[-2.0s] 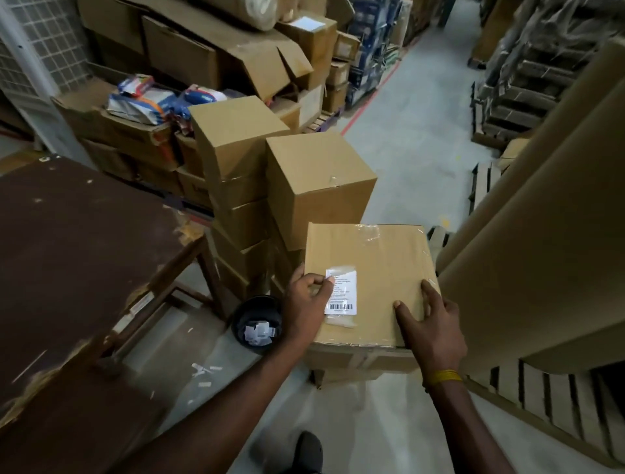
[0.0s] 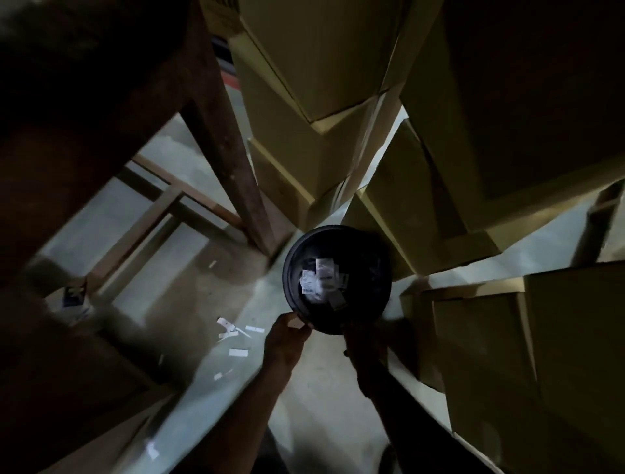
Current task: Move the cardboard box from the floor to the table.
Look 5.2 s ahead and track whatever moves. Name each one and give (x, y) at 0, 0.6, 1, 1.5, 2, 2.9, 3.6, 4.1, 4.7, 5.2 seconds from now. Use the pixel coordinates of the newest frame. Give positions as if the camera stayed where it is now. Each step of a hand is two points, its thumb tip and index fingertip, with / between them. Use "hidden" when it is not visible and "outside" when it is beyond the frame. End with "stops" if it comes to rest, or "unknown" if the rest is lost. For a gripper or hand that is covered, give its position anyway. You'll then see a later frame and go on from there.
left hand: (315, 326)/(302, 320) outside outside unknown
right hand: (341, 320)/(343, 324) outside outside unknown

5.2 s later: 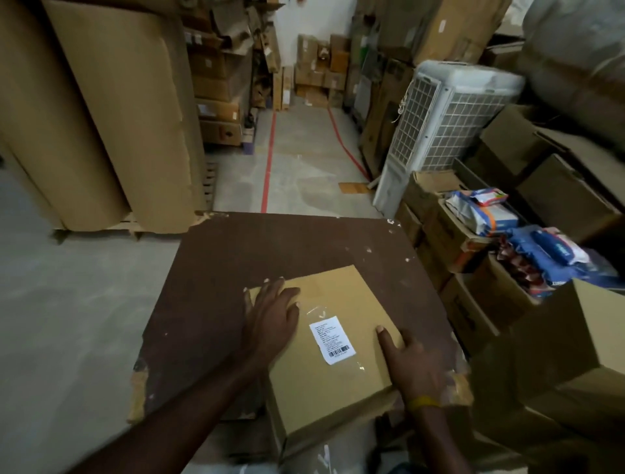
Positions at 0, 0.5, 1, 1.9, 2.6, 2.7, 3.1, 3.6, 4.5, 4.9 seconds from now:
taped brown cardboard box: (327, 357) (333, 333) stops
white barcode label with clear tape: (332, 340) (321, 308) stops
left hand: (295, 306)/(297, 291) (301, 269)/(307, 255) (316, 278)/(308, 255) (309, 271)/(309, 256) stops
right hand: (383, 326)/(395, 328) (327, 289)/(326, 279) (322, 289)/(329, 274) (328, 289)/(328, 279) (327, 290)/(328, 281) (328, 290)/(327, 279) stops

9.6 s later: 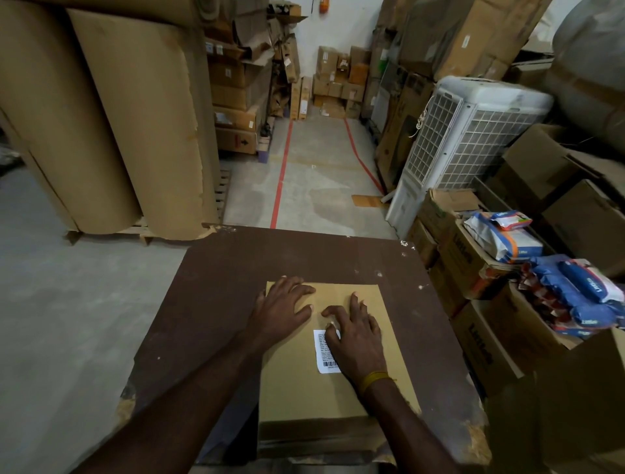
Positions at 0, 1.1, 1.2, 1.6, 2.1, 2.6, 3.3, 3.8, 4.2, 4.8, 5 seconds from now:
white barcode label with clear tape: (326, 351) (326, 351) (326, 351) (326, 351) (330, 350) (330, 351) (332, 349) (335, 348) (335, 348) (305, 290) (295, 274)
left hand: (310, 305)/(311, 287) (307, 303)/(312, 287) (308, 303)/(312, 288) (307, 302)/(312, 287) (307, 302)/(312, 287) (307, 303)/(312, 287) (304, 300)/(311, 289) (334, 335)/(330, 328) (336, 339)/(329, 336) (300, 290)/(305, 287) (289, 269)/(291, 271)
right hand: (331, 326)/(328, 312) (333, 326)/(323, 314) (332, 326)/(326, 304) (333, 323)/(332, 313) (335, 318)/(335, 314) (332, 315)/(335, 316) (347, 309)/(342, 311) (348, 304)/(345, 305) (368, 306)/(356, 296) (340, 324)/(336, 310) (314, 351)/(326, 320)

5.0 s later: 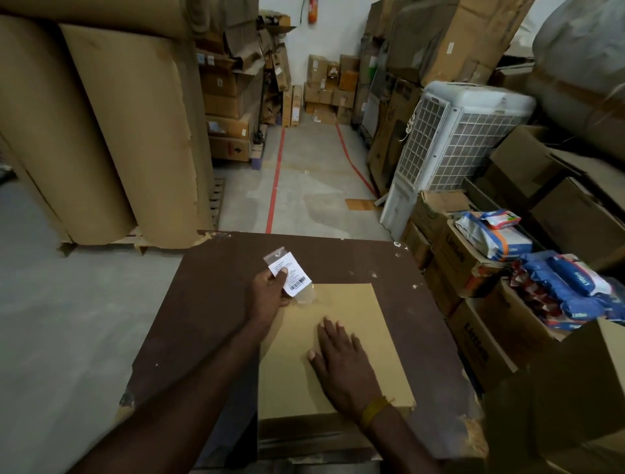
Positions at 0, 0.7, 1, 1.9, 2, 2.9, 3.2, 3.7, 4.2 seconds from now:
white barcode label with clear tape: (290, 275) (297, 279) (298, 279) (300, 281) stops
left hand: (284, 271)/(286, 272) (290, 274)/(292, 279) (290, 274)/(292, 279) (294, 276)/(294, 282) (293, 275)/(294, 283) (295, 277)/(295, 281) stops
right hand: (310, 348)/(321, 319) (301, 370)/(316, 364) (294, 360)/(312, 322) (293, 361)/(313, 325) (294, 387)/(312, 341) (294, 369)/(314, 328) (299, 360)/(317, 324) (299, 354)/(318, 321) (303, 361)/(319, 326)

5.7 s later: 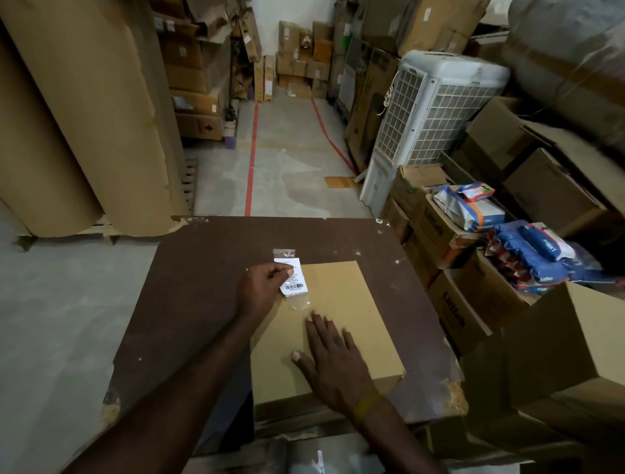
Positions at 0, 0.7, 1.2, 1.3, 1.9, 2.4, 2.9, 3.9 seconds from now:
left hand: (290, 272)/(291, 273) (280, 272)/(282, 260) (279, 272)/(283, 265) stops
right hand: (297, 353)/(308, 313) (288, 347)/(309, 309) (292, 340)/(311, 304) (287, 367)/(305, 321) (290, 371)/(305, 339) (291, 386)/(303, 333) (282, 373)/(295, 344) (305, 332)/(308, 294)

